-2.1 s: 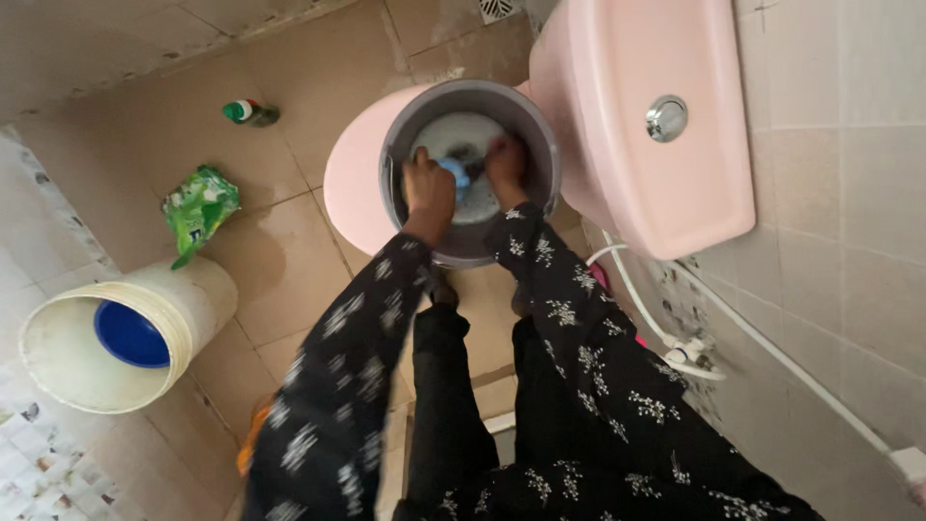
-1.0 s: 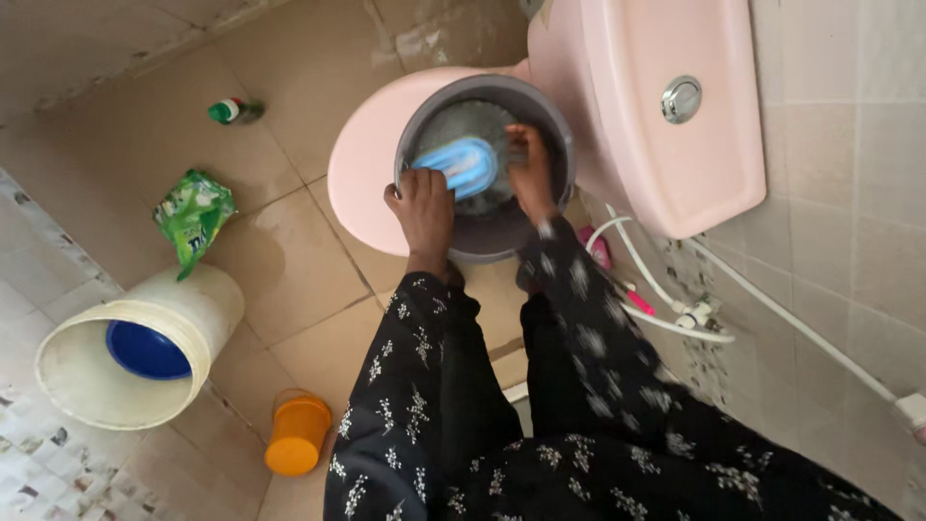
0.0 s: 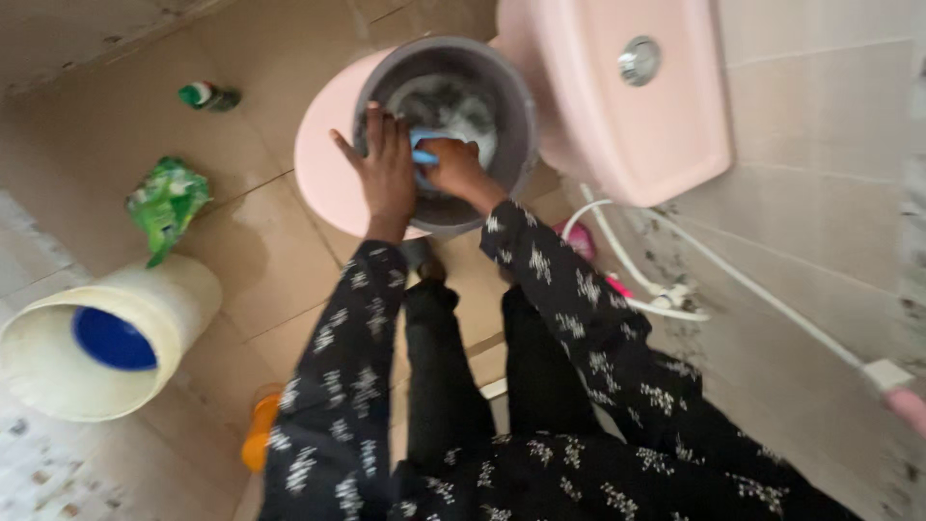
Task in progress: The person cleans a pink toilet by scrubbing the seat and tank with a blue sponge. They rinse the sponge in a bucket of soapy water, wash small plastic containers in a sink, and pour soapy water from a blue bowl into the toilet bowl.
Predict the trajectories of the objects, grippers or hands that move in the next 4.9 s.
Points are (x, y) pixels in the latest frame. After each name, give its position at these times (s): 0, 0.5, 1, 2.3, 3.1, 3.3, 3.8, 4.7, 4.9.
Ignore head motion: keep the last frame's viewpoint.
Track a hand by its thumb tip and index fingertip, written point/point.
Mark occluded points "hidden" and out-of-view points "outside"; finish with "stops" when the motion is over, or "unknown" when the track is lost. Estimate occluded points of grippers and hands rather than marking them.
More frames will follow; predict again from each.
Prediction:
blue sponge scrubber with handle: (425, 149) (621, 77) (615, 42) outside (667, 161) (670, 113) outside (676, 104) (706, 167)
left hand: (404, 154)/(399, 119) (608, 112)/(625, 40) (605, 71)/(614, 27) (619, 1)/outside (642, 187)/(657, 145) (646, 138)/(669, 92) (586, 27)/outside (652, 128)/(675, 79) (679, 169)/(711, 132)
right hand: (423, 169)/(419, 151) (626, 94)/(620, 61) (634, 73)/(642, 26) outside (667, 182)/(681, 144) (671, 139)/(688, 96) (606, 16)/outside (662, 129)/(692, 79) (698, 186)/(730, 146)

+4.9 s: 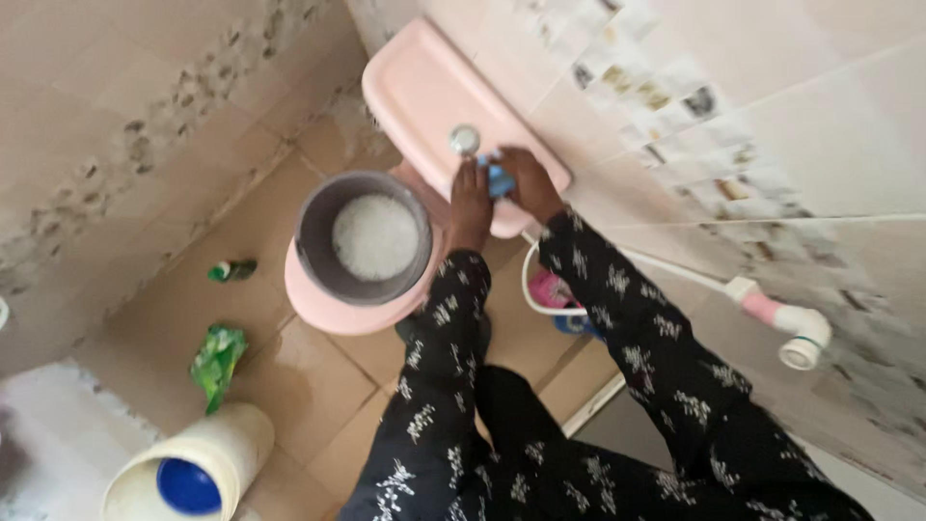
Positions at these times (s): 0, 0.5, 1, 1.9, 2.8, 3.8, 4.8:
blue sponge scrubber with handle: (496, 178) (514, 208) (419, 244) (349, 273) (420, 301) (420, 301) (260, 350)
grey plastic bucket: (365, 237) (365, 237) (365, 237) (333, 273) (272, 369) (267, 330) (259, 350)
left hand: (489, 188)/(481, 158) (509, 230)/(507, 196) (407, 268)/(411, 238) (278, 300)/(250, 263) (252, 424)/(220, 412) (267, 363)/(251, 364) (234, 373)/(207, 373)
right hand: (501, 191)/(490, 160) (526, 217)/(516, 189) (414, 272)/(422, 244) (352, 288)/(363, 276) (307, 335)/(304, 318) (289, 307)/(277, 289) (252, 366)/(263, 358)

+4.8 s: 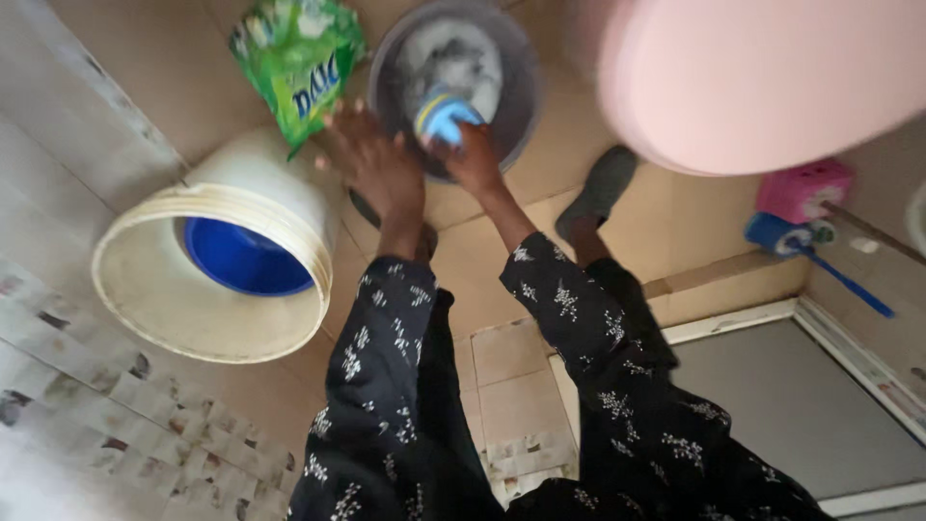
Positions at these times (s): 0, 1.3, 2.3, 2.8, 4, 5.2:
blue sponge scrubber with handle: (449, 120) (792, 133) (794, 103) (787, 100) (773, 125) (800, 101)
left hand: (402, 136)/(359, 105) (765, 138)/(781, 120) (734, 116)/(791, 71) (735, 112)/(802, 69) (757, 128)/(806, 103) (782, 98)/(830, 69)
right hand: (425, 139)/(442, 134) (754, 147)/(774, 123) (771, 144)/(824, 98) (772, 128)/(820, 90) (729, 137)/(775, 114) (758, 113)/(821, 90)

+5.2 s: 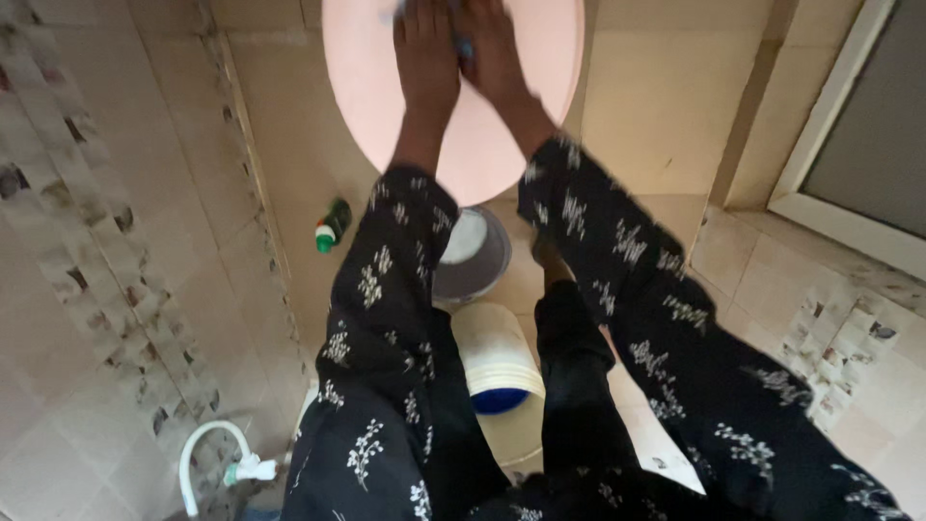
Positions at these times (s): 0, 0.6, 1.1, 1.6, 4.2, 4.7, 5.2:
blue sponge scrubber with handle: (459, 32) (458, 39) (445, 142) (537, 39) (511, 104) (449, 232) (442, 237)
left hand: (447, 50)/(437, 9) (445, 46)/(436, 13) (432, 166)/(419, 129) (517, 52)/(520, 13) (399, 52)/outside (395, 243)/(381, 197) (394, 251)/(379, 210)
right hand: (459, 62)/(454, 15) (460, 60)/(451, 21) (447, 177)/(429, 155) (527, 56)/(541, 5) (512, 128)/(521, 117) (452, 246)/(465, 232) (444, 249)/(459, 239)

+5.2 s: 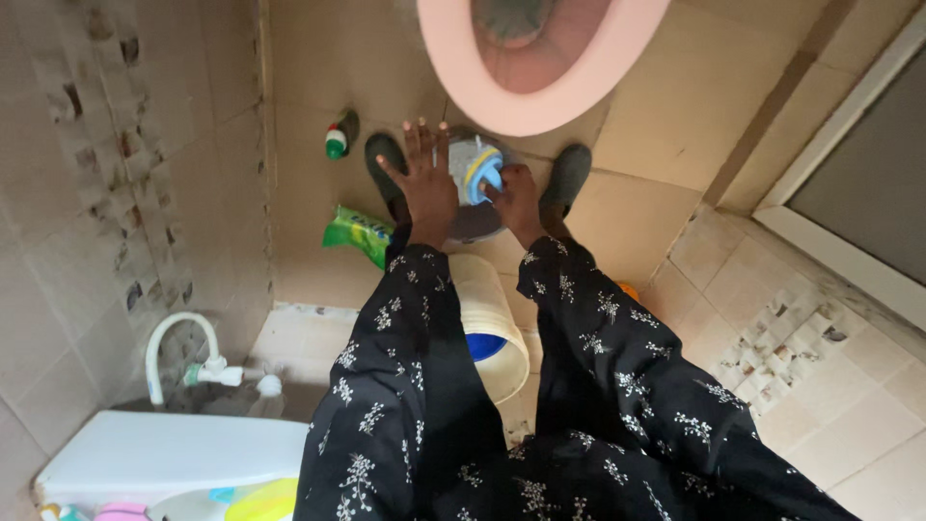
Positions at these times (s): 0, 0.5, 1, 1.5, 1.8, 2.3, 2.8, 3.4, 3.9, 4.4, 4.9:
blue sponge scrubber with handle: (483, 175) (493, 176) (486, 186) (462, 165) (458, 145) (419, 192) (411, 203) (419, 199) (514, 20) (520, 6) outside
blue plastic bowl: (485, 346) (485, 346) (485, 346) (485, 346) (485, 346) (485, 346) (440, 235) (433, 253) (472, 133) (457, 142) (465, 155)
left hand: (438, 173)/(439, 124) (430, 181)/(426, 126) (443, 188)/(418, 143) (438, 223)/(396, 195) (451, 231)/(398, 222) (457, 284)/(410, 295) (458, 268)/(417, 277) (439, 260)/(432, 271) (478, 185)/(475, 191) (474, 161)/(467, 169) (490, 181)/(491, 187)
right hand: (482, 187)/(499, 181) (498, 182)/(504, 178) (491, 198)/(500, 185) (465, 187)/(474, 175) (465, 164)/(468, 157) (438, 213)/(429, 204) (431, 227)/(426, 210) (438, 218)/(428, 202) (518, 48)/(513, 39) (530, 36)/(528, 25) outside

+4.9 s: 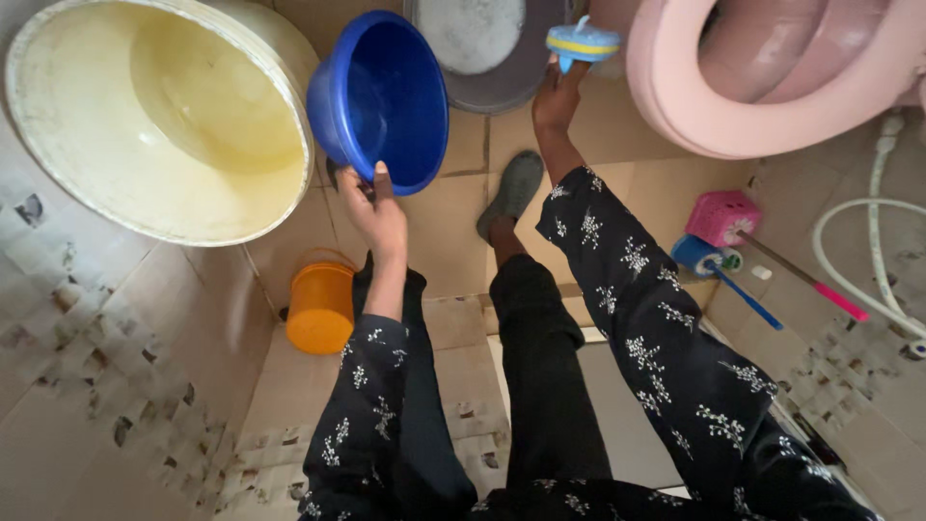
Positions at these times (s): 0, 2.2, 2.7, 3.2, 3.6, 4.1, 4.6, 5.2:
blue sponge scrubber with handle: (583, 43) hidden hidden hidden hidden (593, 21) (576, 71) (740, 238)
grey plastic bucket: (485, 41) hidden (584, 162) (572, 173) (513, 109) (492, 45) (504, 88) (504, 88)
blue plastic bowl: (380, 104) (462, 175) (462, 167) (453, 169) (412, 204) (425, 182) (454, 211) outside
left hand: (380, 163)/(372, 167) (415, 119)/(399, 106) (412, 115)/(401, 101) (404, 130)/(398, 117) (374, 193)/(361, 179) (387, 225)/(374, 213) (383, 227)/(370, 211) (482, 300)/(477, 265)

